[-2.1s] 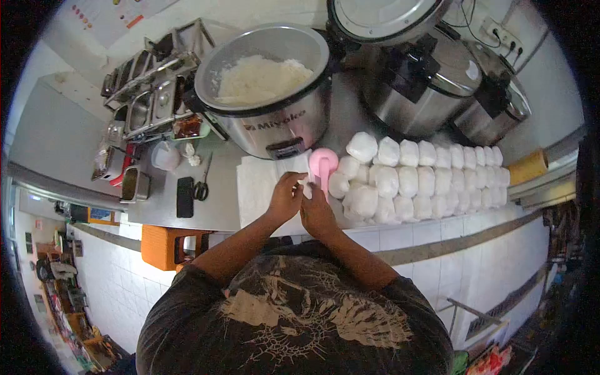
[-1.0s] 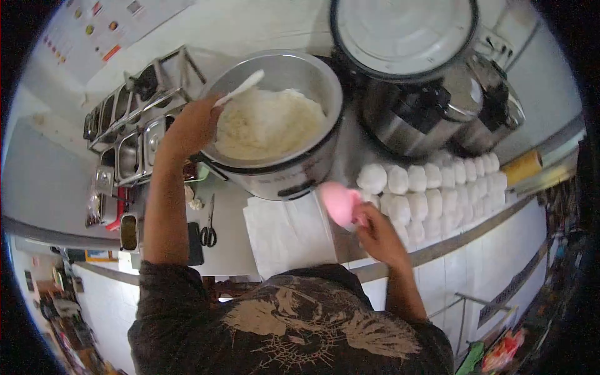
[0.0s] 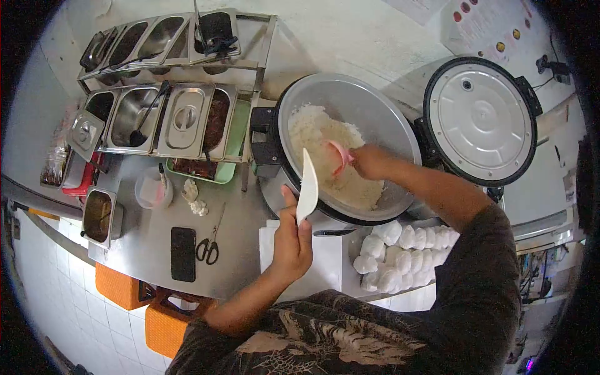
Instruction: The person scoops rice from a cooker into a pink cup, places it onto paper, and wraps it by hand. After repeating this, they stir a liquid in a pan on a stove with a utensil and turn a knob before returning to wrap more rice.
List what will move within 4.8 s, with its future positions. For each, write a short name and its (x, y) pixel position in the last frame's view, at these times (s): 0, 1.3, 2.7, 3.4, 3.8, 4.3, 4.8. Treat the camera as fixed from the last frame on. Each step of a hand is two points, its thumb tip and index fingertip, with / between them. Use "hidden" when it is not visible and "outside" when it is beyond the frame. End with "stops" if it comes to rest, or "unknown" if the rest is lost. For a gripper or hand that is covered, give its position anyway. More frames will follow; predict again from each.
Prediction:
pink plastic scoop cup: (337, 157) (410, 189) (396, 180) (358, 254) (305, 278) (359, 245) (372, 225)
white rice paddle: (307, 186) (389, 165) (405, 182) hidden hidden hidden hidden
left hand: (305, 221)/(302, 208) (366, 176)/(368, 160) (382, 206)/(389, 183) (330, 254)/(319, 250) (274, 301)/(280, 287) (273, 299)/(275, 291) (277, 296)/(278, 290)
right hand: (350, 164)/(350, 159) (425, 225)/(420, 230) (405, 213)/(398, 219) (382, 286)/(373, 269) (329, 292)/(318, 280) (353, 268)/(369, 251) (311, 307)/(311, 296)

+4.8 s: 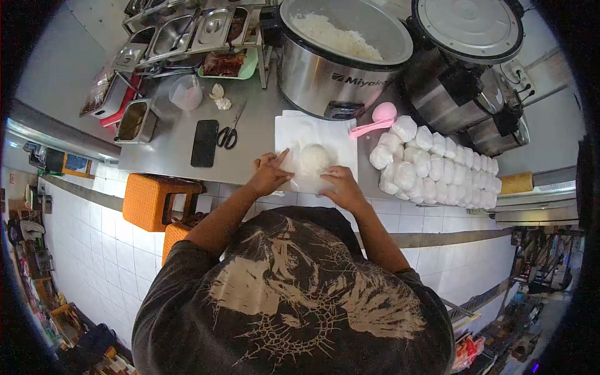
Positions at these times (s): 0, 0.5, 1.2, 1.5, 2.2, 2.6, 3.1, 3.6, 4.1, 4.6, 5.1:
left hand: (289, 181)/(291, 177) (289, 181)/(289, 178) (287, 179)/(290, 175) (288, 179)/(290, 178) (295, 139)/(294, 128) (301, 136)/(301, 132) (303, 153)/(307, 144) (292, 142)/(287, 139) (316, 190)/(326, 167) (301, 186)/(306, 163) (305, 169)/(306, 160)
right hand: (322, 191)/(323, 178) (325, 186)/(327, 184) (343, 181)/(343, 176) (352, 181)/(352, 179) (323, 188)/(320, 172) (330, 175)/(329, 163) (328, 138)/(314, 124) (332, 147)/(323, 141) (323, 185)/(324, 166) (320, 194)/(329, 166) (333, 173)/(331, 166)

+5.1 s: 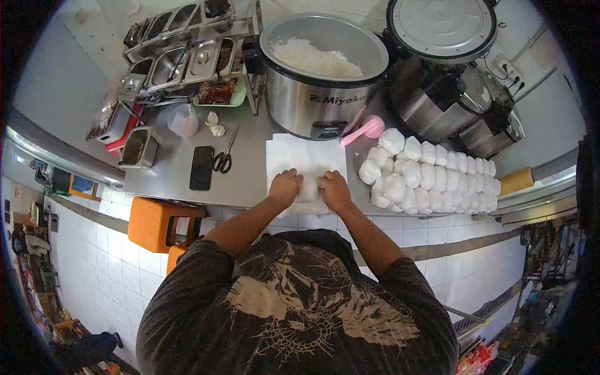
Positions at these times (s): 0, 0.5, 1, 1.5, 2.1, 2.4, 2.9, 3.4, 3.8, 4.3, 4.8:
pink plastic scoop cup: (371, 128) (371, 128) (371, 128) (371, 128) (371, 128) (371, 128) (371, 128) (371, 128) (371, 128) (372, 127) (383, 63)
rice portion in white paper wrapper: (308, 188) (308, 188) (307, 183) (326, 189) (401, 195) (401, 212) (430, 193) stops
left hand: (295, 189)/(296, 180) (287, 198)/(294, 192) (295, 181)/(296, 174) (317, 191)/(318, 183) (387, 193)/(395, 181) (399, 218)/(396, 193) (390, 199)/(385, 202) (371, 194)/(366, 197) (352, 154)/(348, 151) (299, 74)/(299, 69) (271, 26)/(270, 24)
right hand: (322, 191)/(320, 184) (322, 200)/(320, 193) (318, 186)/(321, 180) (344, 186)/(351, 180) (402, 201)/(409, 187) (409, 221)/(406, 200) (424, 193)/(439, 189) (420, 197)/(432, 185) (420, 192)/(434, 183) (351, 130)/(354, 126) (407, 82)/(414, 59)

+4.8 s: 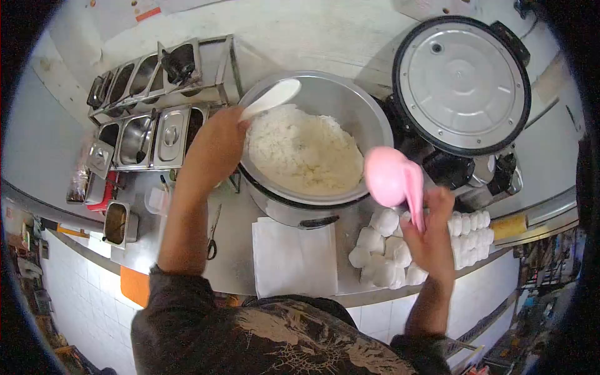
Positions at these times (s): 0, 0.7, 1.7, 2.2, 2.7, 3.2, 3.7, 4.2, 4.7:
pink plastic scoop cup: (390, 178) (302, 152) (348, 150) (355, 152) (338, 156) (358, 153) (292, 260) (288, 258) (319, 228)
white rice paddle: (272, 98) (257, 175) (339, 167) (348, 144) (335, 132) (292, 139) hidden hidden hidden
left hand: (243, 124)/(241, 117) (252, 202)/(257, 195) (309, 201)/(316, 176) (319, 166)/(328, 147) (308, 156)/(316, 145) (295, 158)/(294, 138) (268, 291)/(272, 278) (270, 285)/(274, 278) (268, 284)/(271, 276)
right hand: (415, 217)/(431, 191) (312, 155)/(317, 147) (363, 193)/(356, 192) (376, 197)/(369, 198) (359, 205)/(351, 206) (383, 216)/(370, 202) (322, 279)/(311, 264) (323, 279)/(303, 272) (337, 276)/(339, 262)

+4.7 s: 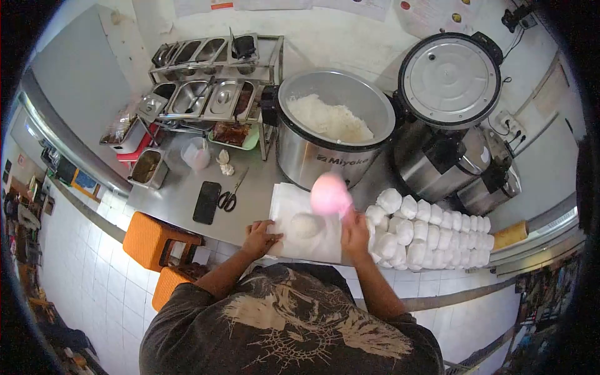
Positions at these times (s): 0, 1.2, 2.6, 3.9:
pink plastic scoop cup: (331, 196) (346, 128) stops
left hand: (277, 241)/(281, 234) (288, 247)/(290, 230) (280, 231)/(276, 233) (283, 200)/(281, 194)
right hand: (344, 223)/(348, 206) (315, 241)/(316, 240) (329, 233)/(334, 233) (304, 256)/(300, 239)

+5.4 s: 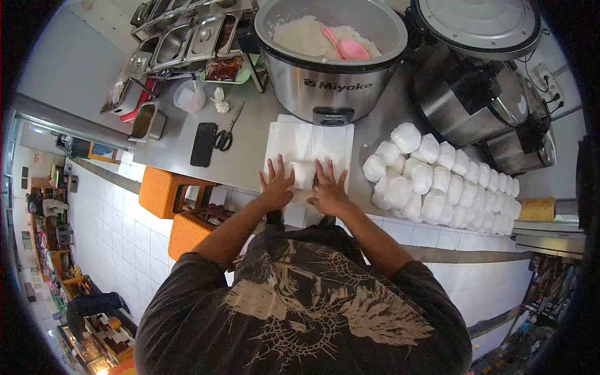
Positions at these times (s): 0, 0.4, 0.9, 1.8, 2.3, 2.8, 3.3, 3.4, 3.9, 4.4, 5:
rice portion in white paper wrapper: (303, 175) (305, 174) (303, 176) (299, 183) (325, 194) (449, 227) (451, 210) (453, 213) stops
left hand: (288, 194)/(293, 172) (292, 170)/(290, 164) (283, 187)/(289, 179) (294, 181)/(293, 174) (314, 187)/(317, 175) (390, 204)/(398, 185) (392, 205)/(405, 182) (393, 206)/(406, 182) (372, 206)/(379, 182) (373, 193)/(384, 172) (377, 176)/(378, 149)
right hand: (311, 202)/(316, 183) (320, 176)/(320, 169) (320, 193)/(318, 182) (309, 187)/(314, 178) (322, 196)/(328, 184) (451, 227)/(460, 223) (449, 210)/(466, 212) (447, 214)/(466, 216) (447, 218)/(467, 218) (445, 216)/(468, 211) (444, 232)/(465, 228)

